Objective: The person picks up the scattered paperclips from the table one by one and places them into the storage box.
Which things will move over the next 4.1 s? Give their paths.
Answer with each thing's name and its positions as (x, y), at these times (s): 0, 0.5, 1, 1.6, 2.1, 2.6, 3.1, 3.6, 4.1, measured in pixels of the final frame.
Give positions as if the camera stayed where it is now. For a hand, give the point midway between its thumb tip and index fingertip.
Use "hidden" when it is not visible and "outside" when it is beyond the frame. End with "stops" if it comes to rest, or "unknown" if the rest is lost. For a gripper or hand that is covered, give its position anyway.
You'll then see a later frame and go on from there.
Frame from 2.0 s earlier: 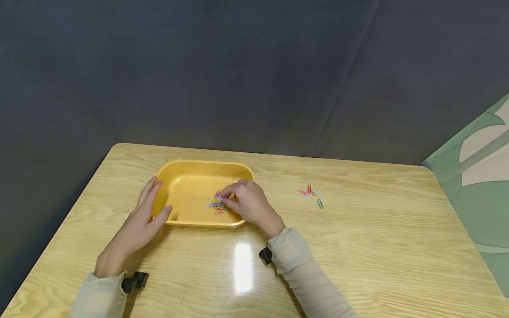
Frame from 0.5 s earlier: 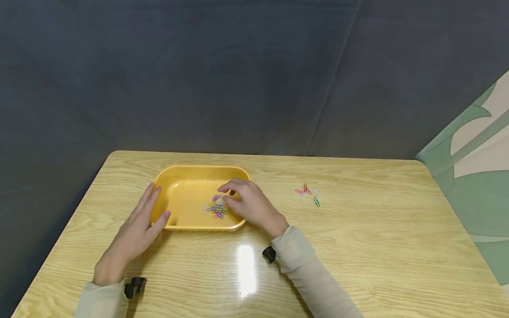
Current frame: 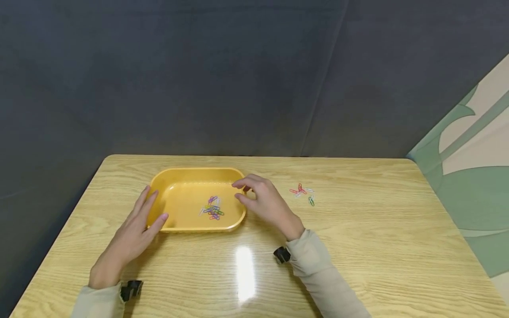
right hand: (240, 192) (254, 195) (268, 196) (283, 196) (296, 199) (305, 201) (316, 204) stops

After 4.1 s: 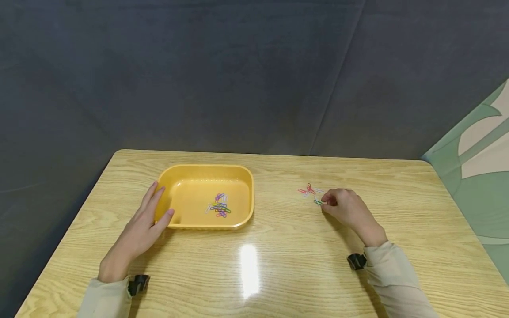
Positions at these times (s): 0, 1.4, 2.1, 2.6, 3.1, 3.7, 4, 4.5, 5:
green paperclip: (319, 202) (313, 199) (306, 200) (291, 198) (276, 194) (262, 192) (252, 190) (238, 190) (227, 194)
right hand: (328, 205) (322, 203) (315, 202) (301, 199) (286, 195) (272, 192) (261, 191) (248, 189) (236, 193)

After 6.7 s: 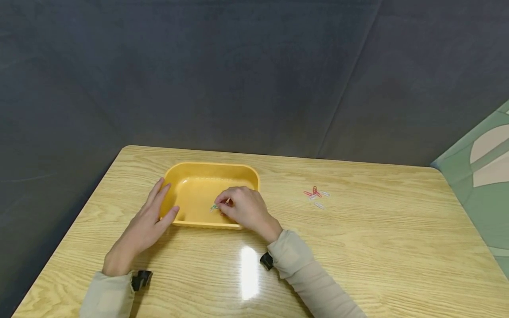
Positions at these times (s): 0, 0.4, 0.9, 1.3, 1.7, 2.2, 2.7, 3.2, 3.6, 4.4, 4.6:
right hand: (222, 205) (223, 207) (224, 206) (224, 204) (224, 202) (231, 199) (251, 196) (274, 201) (300, 204) (323, 204) (325, 204)

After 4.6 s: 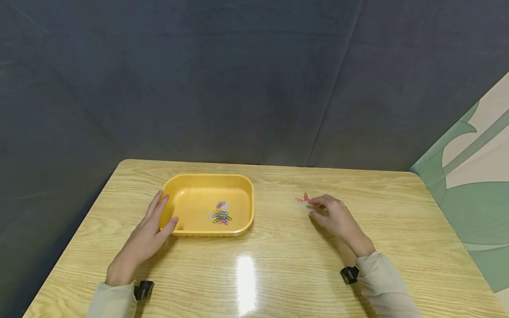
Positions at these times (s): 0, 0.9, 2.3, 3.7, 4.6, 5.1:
white paperclip: hidden (310, 215) (306, 212) (279, 204) (257, 201) (245, 199)
right hand: (316, 208) (318, 217) (312, 214) (287, 206) (265, 202) (254, 200)

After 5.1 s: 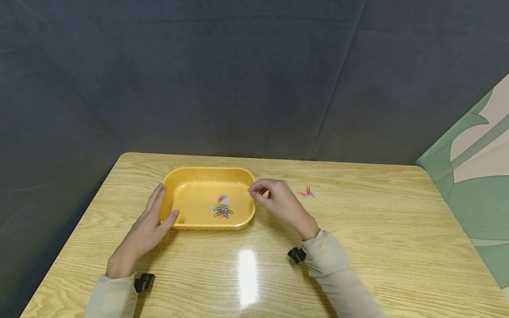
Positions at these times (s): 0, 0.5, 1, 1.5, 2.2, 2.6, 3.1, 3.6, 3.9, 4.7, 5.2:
white paperclip: (246, 193) (236, 194) (228, 195) (224, 195) (221, 200) (221, 201) (224, 207) (224, 207) hidden hidden hidden
right hand: (255, 194) (244, 194) (238, 195) (233, 195) (228, 200) (228, 200) (230, 199) (231, 196) (234, 193) (245, 191) (255, 191)

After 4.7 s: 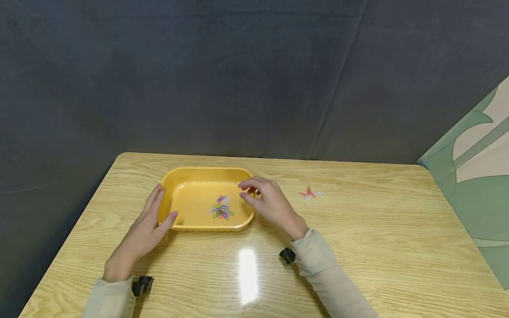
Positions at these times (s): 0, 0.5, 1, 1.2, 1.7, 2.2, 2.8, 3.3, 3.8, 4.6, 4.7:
right hand: (245, 192) (255, 191) (264, 194) (270, 194) (284, 195) (295, 197) (311, 196) (324, 194) stops

